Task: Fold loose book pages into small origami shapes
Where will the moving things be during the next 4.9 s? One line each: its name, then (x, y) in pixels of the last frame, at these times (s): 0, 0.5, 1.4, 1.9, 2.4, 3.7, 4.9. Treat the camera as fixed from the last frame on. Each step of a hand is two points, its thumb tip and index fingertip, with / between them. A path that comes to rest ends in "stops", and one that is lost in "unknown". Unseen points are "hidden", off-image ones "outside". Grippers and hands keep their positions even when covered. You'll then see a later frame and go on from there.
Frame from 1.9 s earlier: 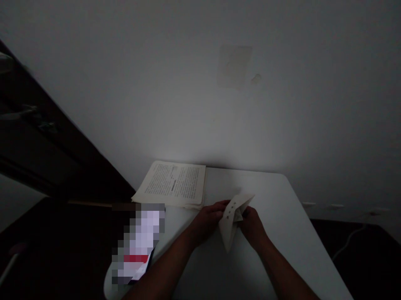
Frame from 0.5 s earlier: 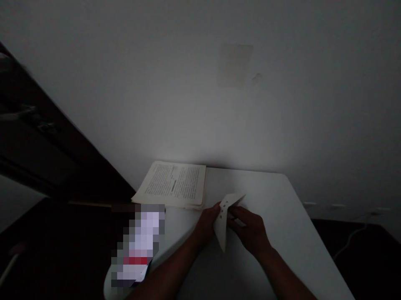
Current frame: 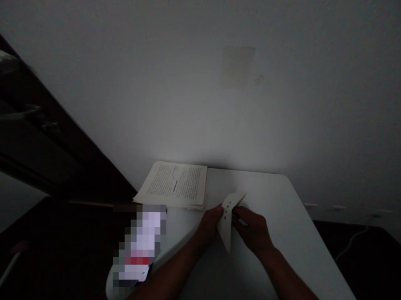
origami paper boat: (228, 215) (226, 193) (215, 175) (217, 177) stops
loose printed book page: (174, 183) (174, 183) (174, 183) (174, 183) (172, 184) (180, 208) (255, 238)
left hand: (223, 206)/(234, 211) (214, 203)/(213, 200) (220, 213)/(220, 216) (217, 230)/(216, 233) (216, 223)/(208, 234) (192, 222)/(197, 222) (226, 254)/(229, 248)
right hand: (231, 217)/(225, 213) (228, 194)/(223, 190) (216, 181)/(214, 174) (196, 202)/(197, 200) (197, 200)/(199, 201) (215, 211)/(211, 204) (300, 274)/(303, 269)

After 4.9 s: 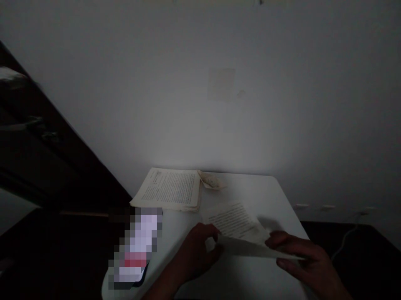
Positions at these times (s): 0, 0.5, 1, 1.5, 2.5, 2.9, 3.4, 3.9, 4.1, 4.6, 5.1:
loose printed book page: (241, 232) (230, 232) (231, 241) (234, 244) (234, 245) (232, 242) (229, 243) (227, 226) (230, 219) stops
left hand: (217, 251)/(220, 244) (199, 256)/(210, 249) (207, 264)/(213, 232) (203, 284)/(215, 233) (214, 290)/(229, 255) (212, 265)/(219, 238) (211, 252)/(216, 234) (205, 242)/(214, 229) (205, 230)/(208, 223) (204, 226)/(202, 209) (204, 228)/(208, 223)
right hand: (281, 263)/(282, 257) (261, 254)/(259, 249) (261, 266)/(250, 240) (269, 293)/(250, 229) (249, 248)/(245, 228) (250, 232)/(243, 224) (257, 233)/(246, 223) (256, 247)/(249, 236) (253, 235)/(247, 231) (251, 230)/(250, 235) (250, 225)/(252, 233)

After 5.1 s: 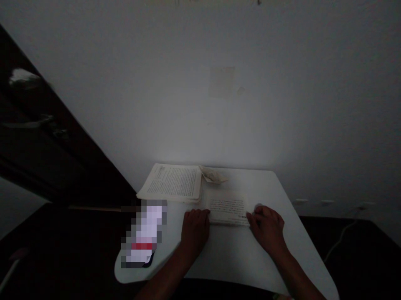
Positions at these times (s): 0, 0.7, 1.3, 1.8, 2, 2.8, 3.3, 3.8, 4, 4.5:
loose printed book page: (228, 209) (228, 208) (228, 208) (229, 210) (229, 210) (234, 206) (237, 217) (231, 220) stops
left hand: (206, 217)/(209, 213) (205, 219)/(209, 211) (204, 217)/(207, 212) (204, 218)/(208, 210) (205, 218)/(209, 210) (216, 228)/(219, 219) (219, 199)/(220, 200) (219, 202)/(221, 207) (220, 203)/(221, 206) (216, 199)/(218, 201)
right hand: (249, 215)/(250, 223) (249, 213)/(252, 223) (249, 212)/(252, 221) (249, 214)/(252, 223) (250, 214)/(253, 223) (241, 205)/(263, 202) (243, 208)/(253, 191) (240, 202)/(238, 197) stops

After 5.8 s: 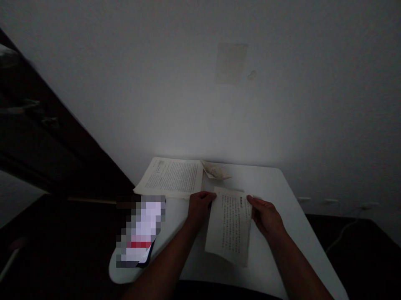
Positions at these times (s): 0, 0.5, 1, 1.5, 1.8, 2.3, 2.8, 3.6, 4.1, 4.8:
left hand: (215, 194)/(216, 200) (215, 194)/(215, 199) (215, 195)/(216, 198) (216, 195)/(217, 198) (216, 194)/(217, 198) (214, 193)/(215, 198) (214, 193)/(215, 197) (211, 192)/(213, 194) (210, 192)/(211, 196) (236, 234)/(236, 222)
right hand: (248, 198)/(247, 206) (248, 201)/(248, 189) (248, 207)/(244, 203) (246, 220)/(244, 203) (248, 228)/(246, 200) (247, 226)/(243, 217) (248, 244)/(246, 209) (248, 255)/(242, 224) (250, 219)/(252, 202) (245, 222)/(242, 219)

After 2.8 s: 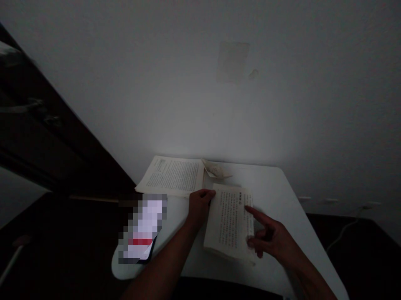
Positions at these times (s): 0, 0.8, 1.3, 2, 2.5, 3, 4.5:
left hand: (215, 191)/(216, 195) (212, 190)/(214, 193) (211, 190)/(212, 194) (237, 232)/(237, 220) (240, 237)/(244, 230) (239, 239)/(240, 234) (236, 228)/(229, 200)
right hand: (249, 242)/(246, 208) (249, 253)/(243, 222) (251, 217)/(253, 201) (246, 220)/(243, 218) (245, 220)/(240, 208) (247, 239)/(243, 198) (252, 258)/(241, 209)

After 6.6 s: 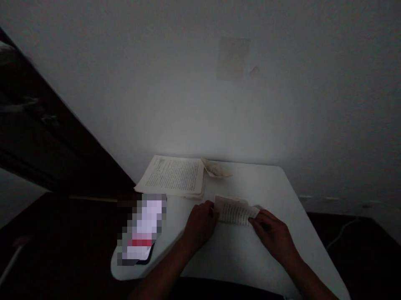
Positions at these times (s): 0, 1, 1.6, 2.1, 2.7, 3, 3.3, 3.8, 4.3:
loose printed book page: (235, 212) (235, 210) (227, 217) (228, 209) (234, 213) stops
left hand: (215, 212)/(214, 212) (234, 222)/(240, 217) (220, 205)/(217, 197) (217, 202)/(211, 197) (220, 210)/(220, 210) (221, 211)/(221, 211) (222, 211)/(221, 212) (222, 210)/(220, 213) (224, 212)/(219, 216)
right hand: (252, 219)/(250, 222) (253, 209)/(254, 201) (238, 214)/(237, 216) (240, 215)/(237, 214) (249, 210)/(246, 210) (250, 209)/(245, 206) (251, 209)/(245, 205) (254, 206)/(246, 206) (256, 204)/(247, 206)

